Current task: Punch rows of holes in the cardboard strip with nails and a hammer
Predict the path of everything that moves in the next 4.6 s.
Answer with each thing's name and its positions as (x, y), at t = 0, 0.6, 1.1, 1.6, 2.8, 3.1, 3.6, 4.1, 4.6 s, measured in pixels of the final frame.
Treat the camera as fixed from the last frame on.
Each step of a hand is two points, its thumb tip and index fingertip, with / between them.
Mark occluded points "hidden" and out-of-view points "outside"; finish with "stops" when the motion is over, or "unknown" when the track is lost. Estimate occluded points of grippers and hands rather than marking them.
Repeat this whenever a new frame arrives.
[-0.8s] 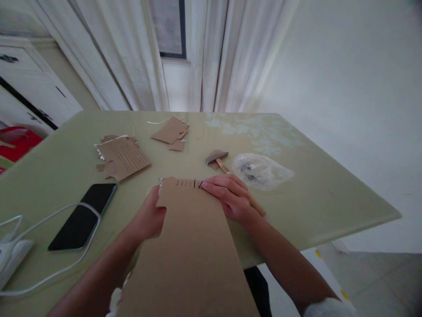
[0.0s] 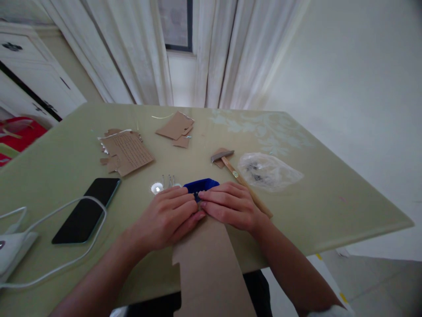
perforated cardboard strip: (210, 269) (204, 270) (204, 270) (197, 254) (201, 253) (211, 251) (213, 254) (222, 253) (215, 256)
pair of metal nails: (197, 199) (167, 202) (160, 181) (161, 181) hidden hidden hidden hidden hidden
left hand: (200, 210)/(192, 221) (160, 185)/(159, 208) (161, 177)/(155, 188) (156, 167)/(151, 185) (205, 211)/(202, 206) (201, 208)/(200, 205) (203, 208)/(205, 204) (199, 213)/(205, 206) (203, 215)/(203, 216)
right hand: (208, 212)/(202, 211) (207, 214)/(204, 215) (216, 196)/(207, 195) (222, 193)/(209, 188) (226, 183)/(214, 175) (218, 187)/(214, 189) (218, 190)/(217, 191) (214, 192)/(223, 198) (207, 198)/(217, 202)

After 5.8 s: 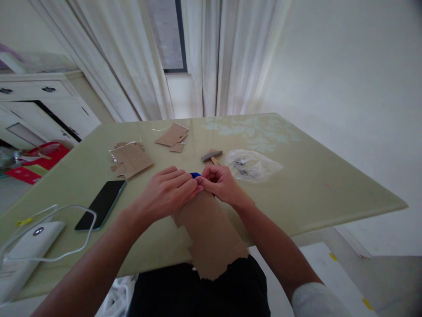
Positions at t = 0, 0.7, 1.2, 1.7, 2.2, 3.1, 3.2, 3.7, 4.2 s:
perforated cardboard strip: (208, 229) (198, 191) (197, 198) (197, 199) (203, 198) (200, 200) (199, 201) (199, 206) (199, 207)
metal nail: (199, 183) (160, 173) hidden hidden hidden hidden hidden hidden hidden
metal nail: hidden hidden hidden hidden hidden hidden hidden (168, 163) (178, 175)
left hand: (200, 186)/(189, 195) (159, 166)/(149, 178) (166, 173)/(159, 183) (165, 172)/(161, 179) (181, 185)/(182, 184) (175, 184)/(181, 185) (174, 180)/(179, 182) (168, 171)/(172, 168) (175, 175)/(175, 174)
right hand: (191, 183)/(205, 184) (207, 158)/(210, 164) (202, 165)/(207, 170) (202, 166)/(209, 171) (206, 164)/(213, 169) (201, 168)/(208, 167) (200, 169)/(207, 168) (198, 173)/(206, 172) (197, 173)/(205, 172)

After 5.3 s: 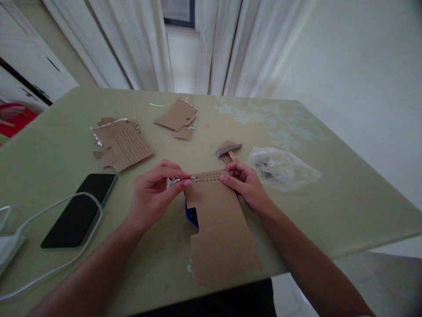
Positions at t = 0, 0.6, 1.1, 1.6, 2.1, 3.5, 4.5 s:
left hand: (192, 181)/(189, 178) (190, 182)/(187, 179) (192, 182)/(188, 179) (190, 177)/(180, 179) (193, 180)/(195, 176) (193, 179)/(194, 178) (192, 181)/(193, 180)

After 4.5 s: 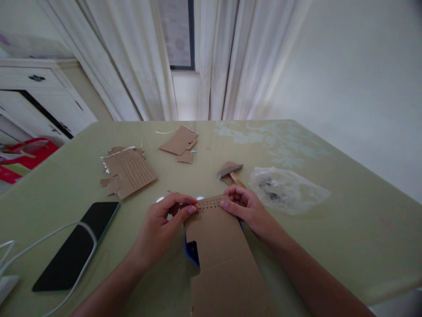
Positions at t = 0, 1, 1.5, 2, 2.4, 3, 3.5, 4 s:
left hand: (193, 206)/(194, 206) (192, 203)/(191, 197) (191, 202)/(193, 197) (191, 202)/(193, 197) (191, 201)/(196, 196) (191, 203)/(196, 198) (191, 204)/(197, 200) (192, 205)/(197, 206)

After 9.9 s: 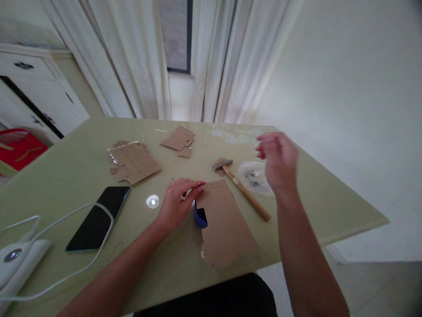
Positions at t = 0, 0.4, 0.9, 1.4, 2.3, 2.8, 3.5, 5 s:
wooden-handled hammer: (240, 186) (230, 170) (227, 175) (234, 171) (241, 159) (225, 176) (236, 163) (242, 166)
left hand: (202, 186)/(206, 186) (201, 187)/(206, 188) (201, 189)/(203, 189) (201, 189)/(205, 190) (202, 190)/(206, 190) (202, 190)/(206, 191) (206, 197)/(204, 184) (182, 190)/(179, 192)
right hand: (255, 141)/(251, 141) (226, 170)/(229, 168) (228, 178)/(227, 178) (231, 173)/(229, 170) (240, 161)/(229, 154) (228, 173)/(219, 171) (234, 163)/(222, 160) (234, 167)/(225, 167)

